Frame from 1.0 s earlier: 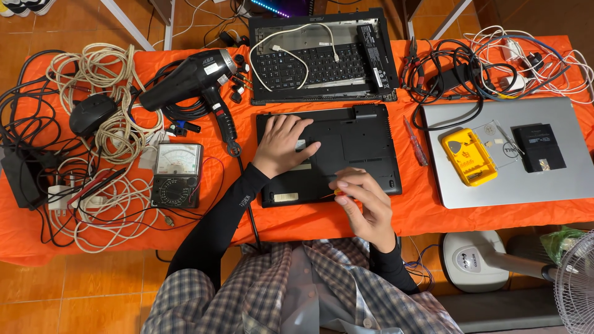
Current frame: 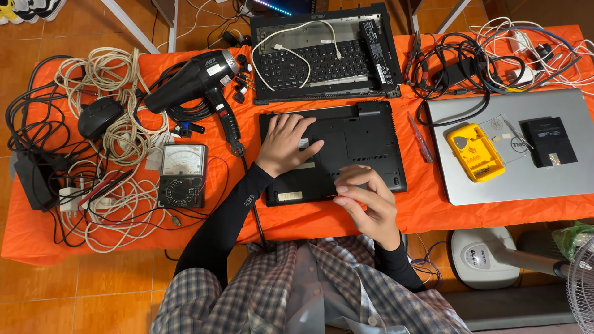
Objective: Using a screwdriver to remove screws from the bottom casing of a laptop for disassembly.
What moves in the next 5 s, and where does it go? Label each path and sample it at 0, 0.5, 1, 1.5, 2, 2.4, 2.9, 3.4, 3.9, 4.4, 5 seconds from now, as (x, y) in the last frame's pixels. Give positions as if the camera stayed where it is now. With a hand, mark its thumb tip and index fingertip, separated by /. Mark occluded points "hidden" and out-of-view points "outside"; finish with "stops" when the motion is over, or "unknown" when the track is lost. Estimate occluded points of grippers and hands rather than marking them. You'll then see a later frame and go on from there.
yellow and red screwdriver: (338, 194) (339, 192) (340, 190) (342, 191) (346, 187) (354, 181) (446, 163) (549, 169) (542, 163) (539, 167) (487, 134)
left hand: (321, 145)/(311, 119) (320, 145)/(311, 120) (319, 145)/(311, 120) (319, 145)/(311, 121) (320, 147)/(310, 123) (318, 146)/(307, 122) (315, 147)/(308, 127) (317, 146)/(309, 126) (314, 148)/(307, 125) (315, 145)/(308, 122) (297, 130)/(308, 115)
right hand: (335, 200)/(338, 189) (334, 199)/(337, 180) (338, 196)/(339, 179) (340, 196)/(342, 177) (346, 189)/(350, 170) (355, 182)/(366, 165) (462, 166)/(492, 157) (585, 180)/outside (580, 172)/outside (576, 173)/outside (521, 133)/(507, 134)

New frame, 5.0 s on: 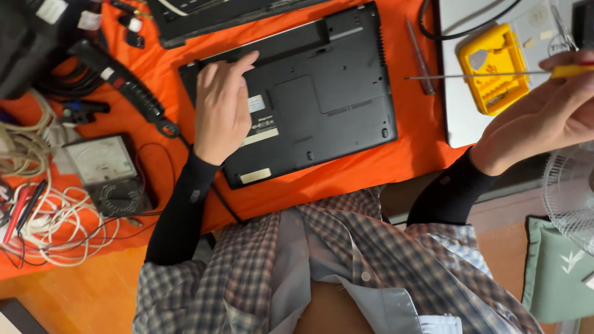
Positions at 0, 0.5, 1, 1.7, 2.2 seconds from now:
yellow and red screwdriver: (538, 72) outside outside (462, 21) (439, 39)
left hand: (241, 82)/(251, 53) (188, 73)/(227, 54) (257, 80)/(254, 58) (274, 102)/(260, 75) (276, 107)/(264, 81)
right hand: outside/(571, 75) outside outside outside (491, 3)/outside

